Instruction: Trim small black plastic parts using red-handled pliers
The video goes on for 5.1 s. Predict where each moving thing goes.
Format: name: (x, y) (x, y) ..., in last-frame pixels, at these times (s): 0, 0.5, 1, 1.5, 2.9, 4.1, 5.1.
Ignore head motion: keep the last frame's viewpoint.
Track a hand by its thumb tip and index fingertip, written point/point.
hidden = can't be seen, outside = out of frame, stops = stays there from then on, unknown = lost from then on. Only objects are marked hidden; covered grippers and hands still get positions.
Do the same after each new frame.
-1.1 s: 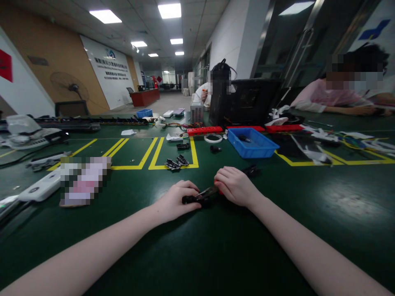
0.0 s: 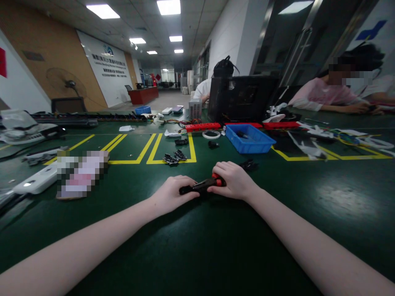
right hand: (206, 187)/(216, 179) (206, 195)/(215, 181) (210, 191)/(209, 175) (215, 184)/(213, 176) (214, 185)/(215, 178) (217, 181)/(219, 175) (216, 179)/(218, 173)

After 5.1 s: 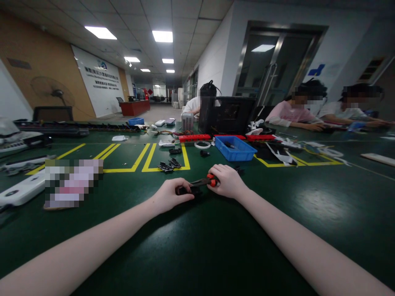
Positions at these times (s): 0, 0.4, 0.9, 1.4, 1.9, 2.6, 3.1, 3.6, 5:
left hand: (192, 196)/(189, 193) (192, 195)/(190, 193) (191, 198)/(191, 197) (178, 185)/(177, 184) (178, 184)/(183, 178) (192, 195)/(196, 188) (192, 197)/(198, 188) (193, 197)/(192, 192) (193, 196)/(189, 193)

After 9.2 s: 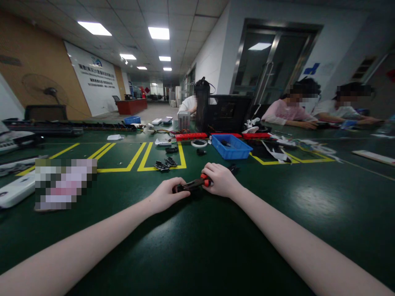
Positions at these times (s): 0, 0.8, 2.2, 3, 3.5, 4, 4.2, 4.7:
right hand: (204, 184)/(204, 176) (204, 185)/(205, 178) (202, 185)/(204, 181) (202, 177)/(204, 179) (203, 175)/(204, 180) stops

